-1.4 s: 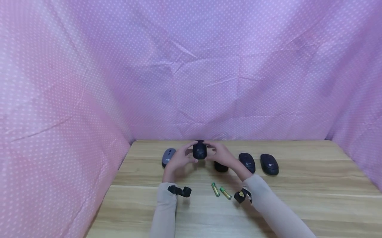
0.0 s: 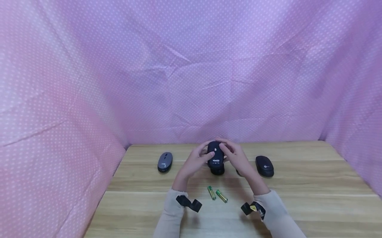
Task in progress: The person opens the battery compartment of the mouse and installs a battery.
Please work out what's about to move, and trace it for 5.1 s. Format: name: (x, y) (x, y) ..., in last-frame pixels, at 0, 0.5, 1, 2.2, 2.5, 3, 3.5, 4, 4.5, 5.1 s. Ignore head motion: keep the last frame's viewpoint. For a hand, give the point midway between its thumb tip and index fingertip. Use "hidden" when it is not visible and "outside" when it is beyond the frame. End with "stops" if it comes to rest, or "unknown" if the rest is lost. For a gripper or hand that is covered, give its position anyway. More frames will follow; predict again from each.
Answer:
black wireless mouse: (215, 155) (214, 152) (214, 151) (214, 151) (214, 151) (214, 151) (213, 156) (207, 153) (202, 150) (203, 151)
black battery cover: (215, 144) (213, 142) (213, 141) (213, 141) (213, 141) (213, 139) (216, 141) (221, 139) (223, 161) (226, 176)
left hand: (213, 147) (211, 146) (210, 145) (210, 144) (210, 144) (210, 144) (212, 150) (204, 146) (197, 143) (199, 144)
right hand: (216, 143) (215, 144) (215, 143) (215, 143) (216, 143) (216, 142) (219, 142) (224, 142) (224, 161) (227, 177)

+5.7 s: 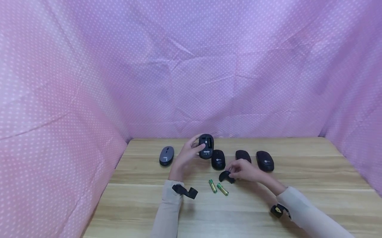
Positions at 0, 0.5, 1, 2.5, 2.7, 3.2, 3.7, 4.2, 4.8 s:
green and gold AA battery: (223, 189) (223, 189) (223, 189) (222, 189) (222, 189) (221, 187) (220, 160) (228, 184) (228, 184)
right hand: (227, 176) (226, 176) (225, 176) (221, 193) (221, 193) (218, 189) (218, 161) (215, 155) (218, 146)

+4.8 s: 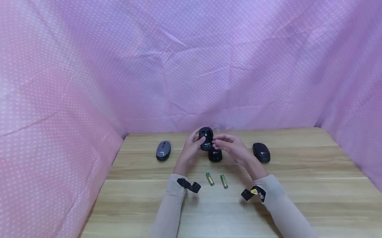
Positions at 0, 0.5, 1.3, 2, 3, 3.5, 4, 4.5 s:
black wireless mouse: (206, 139) (208, 140) (208, 141) (208, 143) (212, 146) (224, 150) (232, 153) (230, 153)
green and gold AA battery: (224, 181) (224, 181) (224, 181) (224, 189) (223, 154) (238, 155) (242, 161) hidden
left hand: (202, 133) (204, 133) (204, 135) (204, 136) (210, 139) (222, 142) (231, 145) (228, 145)
right hand: (214, 141) (218, 139) (221, 158) (225, 184) (223, 147) (233, 144) (236, 146) (232, 144)

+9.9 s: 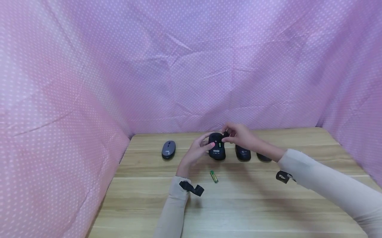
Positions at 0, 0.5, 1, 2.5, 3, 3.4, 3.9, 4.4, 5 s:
black battery cover: (226, 135) (225, 128) (227, 133) (219, 134) (218, 135) (217, 133) stops
right hand: (222, 138) (221, 128) (225, 128) (214, 132) (215, 132) (216, 133) (218, 131) stops

